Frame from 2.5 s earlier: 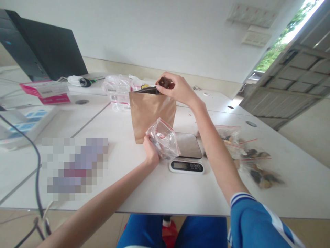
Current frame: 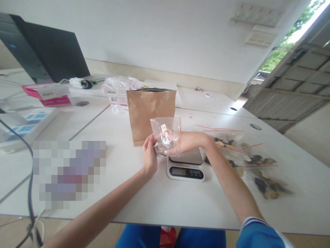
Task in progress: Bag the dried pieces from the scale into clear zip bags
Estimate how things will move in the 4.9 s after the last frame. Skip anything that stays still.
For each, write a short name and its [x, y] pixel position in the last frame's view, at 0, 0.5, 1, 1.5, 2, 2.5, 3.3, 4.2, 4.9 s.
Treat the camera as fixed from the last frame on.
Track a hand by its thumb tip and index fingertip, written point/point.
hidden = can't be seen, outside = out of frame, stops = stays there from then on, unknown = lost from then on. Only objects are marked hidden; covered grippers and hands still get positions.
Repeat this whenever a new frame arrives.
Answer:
clear zip bag with red seal: [166, 135] [167, 138] [161, 141] [157, 144] [152, 155] [148, 156] [148, 156] [151, 157] [150, 158]
handful of dried brown pieces: hidden hidden [163, 147] [160, 144] [161, 144] [166, 80] [158, 88] hidden hidden
left hand: [156, 136]/[158, 137] [160, 143]/[165, 138] [163, 157]/[162, 143] [157, 161]/[156, 154] [150, 170]/[152, 153] [145, 173]/[149, 152] [144, 173]/[147, 151] [148, 168]/[151, 152] [141, 166]/[146, 164]

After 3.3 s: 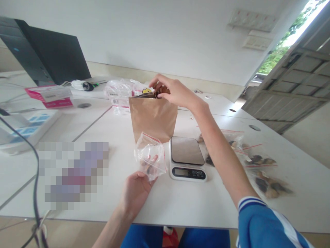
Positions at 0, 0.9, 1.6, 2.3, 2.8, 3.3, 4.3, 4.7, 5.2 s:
clear zip bag with red seal: [151, 157] [154, 158] [153, 158] [150, 158] [154, 160] [154, 161] [154, 159] [154, 159] [156, 161]
handful of dried brown pieces: hidden hidden hidden [152, 165] [153, 159] [153, 160] [152, 89] [150, 92] hidden
left hand: [148, 173]/[150, 152] [152, 168]/[154, 153] [145, 167]/[149, 164] [150, 166]/[152, 158] [151, 167]/[155, 163] [152, 168]/[156, 161] [149, 169]/[153, 165] [148, 169]/[152, 167] [151, 168]/[156, 161]
right hand: [158, 94]/[147, 87] [161, 163]/[154, 159] [154, 172]/[152, 170] [153, 172]/[149, 171] [153, 169]/[156, 168] [154, 169]/[151, 170] [153, 90]/[146, 88] [156, 94]/[145, 94] [159, 108]/[156, 112]

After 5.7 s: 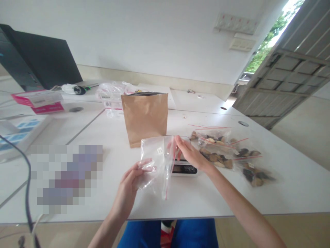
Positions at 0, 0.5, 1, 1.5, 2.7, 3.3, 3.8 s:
clear zip bag with red seal: [156, 165] [145, 152] [147, 158] [144, 176] stops
clear zip bag with red seal: [218, 156] [218, 156] [218, 156] [216, 158] [151, 155] [151, 137] [151, 144]
left hand: [145, 169]/[149, 161] [136, 158]/[137, 155] [151, 168]/[153, 153] [145, 174]/[150, 159] [148, 144]/[149, 158] [129, 148]/[133, 156] [134, 138]/[147, 134]
right hand: [175, 137]/[168, 149] [176, 169]/[170, 162] [216, 139]/[215, 136] [217, 145]/[219, 150] [150, 151]/[158, 156] [169, 117]/[178, 127] [165, 130]/[170, 132]

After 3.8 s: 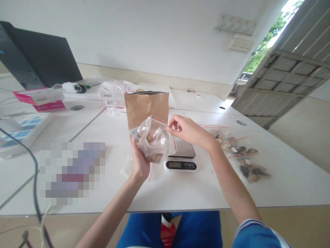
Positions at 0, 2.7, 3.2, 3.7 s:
handful of dried brown pieces: hidden hidden [145, 143] [159, 132]
left hand: [137, 135]/[149, 132] [141, 139]/[143, 137] unknown
right hand: [167, 127]/[172, 129] [145, 146]/[142, 145] [143, 142]/[142, 143] [152, 127]/[150, 128]

